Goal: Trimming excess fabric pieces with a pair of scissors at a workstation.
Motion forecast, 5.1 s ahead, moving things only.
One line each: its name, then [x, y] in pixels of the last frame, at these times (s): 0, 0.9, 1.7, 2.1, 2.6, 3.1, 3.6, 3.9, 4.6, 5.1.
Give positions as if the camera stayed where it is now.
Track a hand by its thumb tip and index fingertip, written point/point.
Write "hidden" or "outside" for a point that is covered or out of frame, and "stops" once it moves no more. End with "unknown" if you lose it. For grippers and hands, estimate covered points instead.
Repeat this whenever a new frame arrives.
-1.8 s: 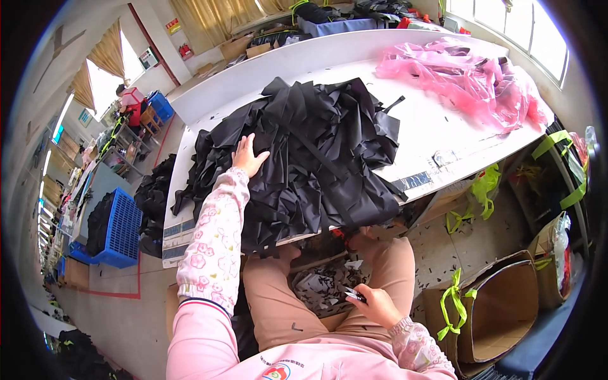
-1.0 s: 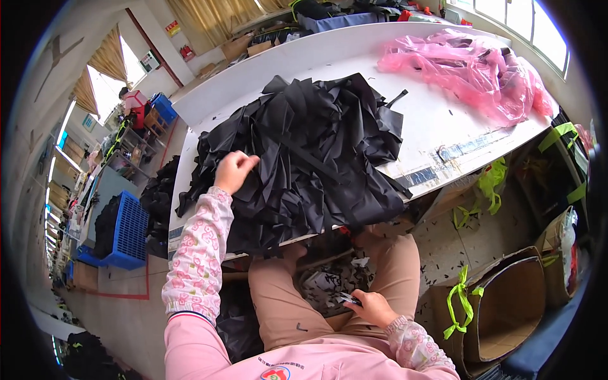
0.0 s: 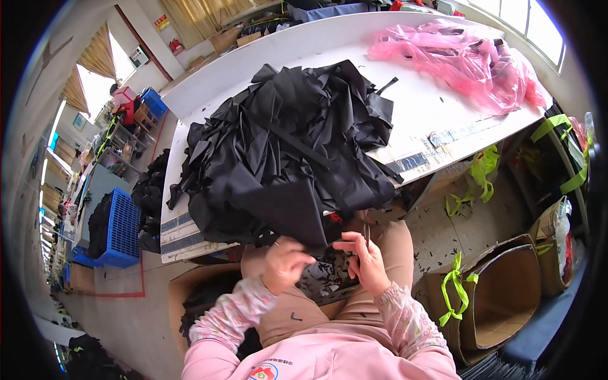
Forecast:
small metal thread snips: [367, 237] [350, 263] [386, 280] [381, 310] [395, 322] [378, 280] [362, 245] [377, 243] [393, 235] [390, 257]
black fabric piece: [287, 211] [331, 289] [334, 287] [327, 318] [343, 336] [323, 263] [329, 251] [329, 240] [334, 242] [330, 250]
left hand: [305, 259]/[311, 261] [348, 340]/[347, 338] [329, 294]/[335, 296] [351, 292]/[357, 295] [358, 289]/[355, 288] [327, 263]/[326, 254] [324, 278]/[328, 259] [307, 266]/[311, 259] [329, 282]/[329, 257] [311, 270]/[291, 231]
right hand: [360, 239]/[346, 238] [346, 260]/[333, 266] [372, 304]/[367, 293] [373, 338]/[359, 325] [394, 353]/[378, 344] [339, 277]/[350, 240] [340, 262]/[343, 252] [355, 250]/[360, 236] [371, 240]/[379, 226] [366, 249]/[378, 231]

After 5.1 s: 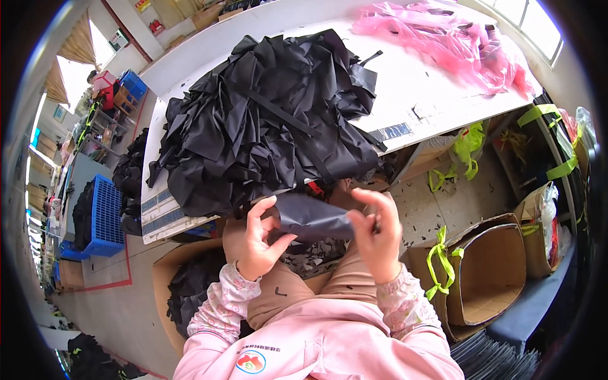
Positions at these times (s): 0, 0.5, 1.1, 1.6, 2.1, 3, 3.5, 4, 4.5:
small metal thread snips: [376, 223] [330, 240] [329, 242] [334, 232] [342, 218] [312, 251] [314, 247] [318, 251] [326, 252]
black fabric piece: [313, 217] [317, 236] [316, 252] [317, 255] [311, 249] [296, 233] [300, 233] [302, 236] [311, 247]
left hand: [294, 239]/[272, 197] [301, 246]/[301, 235] [303, 244]/[303, 238] [308, 259]/[311, 248] [301, 248]/[296, 242] [297, 244]/[293, 239] [306, 251]/[301, 246] [307, 255]/[304, 250] [302, 259]/[304, 253]
right hand: [351, 215]/[363, 195] [314, 243]/[321, 235] [315, 248]/[322, 241] [317, 251]/[321, 242] [330, 225]/[338, 212] [306, 263]/[313, 264] [306, 259]/[319, 257] [308, 260]/[319, 257] [320, 261]/[332, 262]

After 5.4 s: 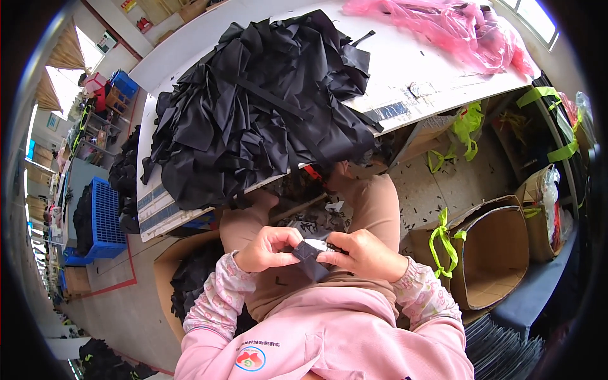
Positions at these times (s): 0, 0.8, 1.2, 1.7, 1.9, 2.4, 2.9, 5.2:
small metal thread snips: [325, 246] [315, 265] [325, 261] [314, 268] [318, 267] [326, 249] [320, 242] [315, 200]
black fabric piece: [310, 256] [298, 276] [298, 274] [298, 279] [299, 279] [299, 271] [303, 255] hidden
left hand: [298, 262]/[301, 256] [291, 275]/[296, 273] [288, 271]/[294, 268] [292, 276]/[297, 274] [293, 278]/[297, 275] [299, 266]/[305, 264] [302, 242]/[307, 233] [307, 250]/[306, 246]
right hand: [322, 260]/[339, 252] [321, 282]/[331, 265] [328, 278]/[339, 262] [320, 283]/[331, 266] [322, 282]/[332, 266] [326, 267]/[341, 254] [314, 257]/[330, 241] [309, 215]/[303, 209]

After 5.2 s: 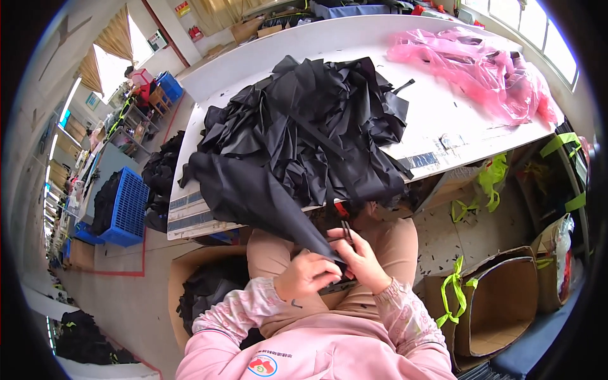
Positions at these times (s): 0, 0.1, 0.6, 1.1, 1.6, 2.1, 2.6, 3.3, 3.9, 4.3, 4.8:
small metal thread snips: [347, 233] [344, 242] [371, 250] [368, 247] [401, 240] [410, 245] [357, 262] [360, 260] [369, 246] [363, 244] [340, 265]
black fabric piece: [258, 199] [281, 227] [329, 269] [336, 255] [343, 241] [347, 249] [351, 255] [340, 273] [336, 276] [340, 270] [326, 249]
left hand: [332, 275]/[332, 271] [344, 292]/[346, 287] [349, 291]/[361, 283] [333, 267]/[348, 261] [320, 262]/[324, 252] [322, 260]/[306, 221] [330, 264]/[333, 252] [333, 264]/[333, 255] [333, 277]/[337, 267] [335, 274]/[336, 269] [322, 257]/[323, 251]
right hand: [339, 244]/[334, 239] [329, 252]/[326, 249] [362, 257]/[351, 255] [356, 255]/[355, 244] [378, 252]/[385, 234] [388, 248]/[398, 232] [343, 262]/[351, 251] [343, 265]/[349, 259] [347, 261]/[348, 254] [352, 247]/[362, 236] [332, 275]/[338, 281]

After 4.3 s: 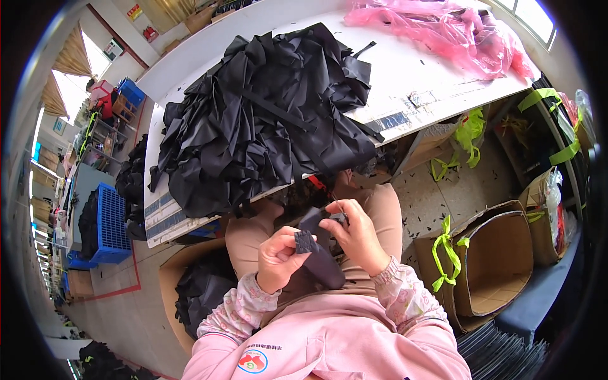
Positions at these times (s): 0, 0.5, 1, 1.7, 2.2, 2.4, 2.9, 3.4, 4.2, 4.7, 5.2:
small metal thread snips: [337, 218] [315, 245] [309, 243] [317, 245] [318, 246] [333, 229] [328, 248] [327, 251] [328, 269] [323, 273] [325, 266]
black fabric piece: [316, 251] [298, 231] [299, 227] [303, 229] [306, 233] [309, 239] [310, 259] [312, 268] [312, 283] [313, 290] [317, 287]
left hand: [311, 256]/[311, 251] [295, 240]/[294, 233] [301, 245]/[299, 237] [306, 250]/[302, 241] [307, 251]/[306, 244] [304, 250]/[306, 242] [307, 261]/[310, 255] [310, 267]/[314, 261] [298, 280]/[302, 279] [300, 287]/[301, 287] [302, 292]/[302, 290]
right hand: [326, 223]/[335, 210] [307, 257]/[317, 262] [301, 258]/[316, 249] [307, 257]/[321, 254] [308, 256]/[324, 256] [326, 241]/[332, 250] [324, 267]/[342, 256] [324, 268]/[342, 255] [330, 286]/[343, 269] stops

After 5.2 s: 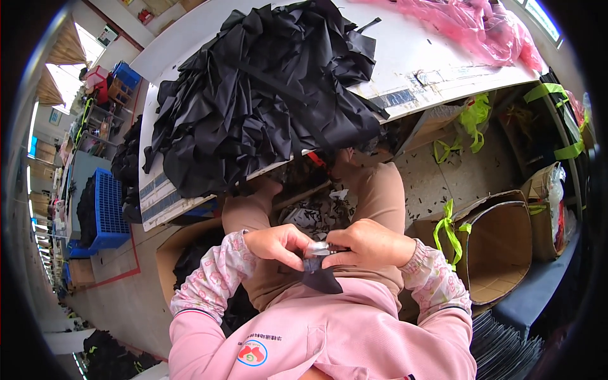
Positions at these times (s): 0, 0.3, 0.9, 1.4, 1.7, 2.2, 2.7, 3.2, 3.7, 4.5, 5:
small metal thread snips: [326, 249] [327, 234] [325, 231] [321, 233] [333, 225] [344, 211] [323, 222] [345, 207] [353, 236] [365, 206] [350, 203]
black fabric piece: [317, 272] [307, 233] [312, 229] [311, 234] [315, 229] [241, 252] hidden hidden hidden hidden hidden
black fabric piece: hidden hidden hidden hidden hidden hidden hidden [239, 116] [265, 149] [325, 249] [310, 204]
left hand: [301, 277]/[301, 274] [305, 230]/[309, 225] [308, 234]/[311, 229] [310, 239]/[314, 232] [311, 238]/[314, 233] [219, 295]/[216, 291] [229, 135]/[215, 125] [230, 139]/[238, 132] [305, 241]/[297, 241] [323, 252]/[328, 233] [300, 216]/[312, 214]
right hand: [330, 270]/[344, 255] [324, 249]/[345, 238] [319, 248]/[340, 237] [317, 247]/[338, 238] [325, 240]/[347, 234] [339, 225]/[359, 222] [317, 235]/[335, 229] [336, 216]/[341, 206] [336, 250]/[334, 252] [348, 224]/[337, 207] [340, 210]/[342, 194]

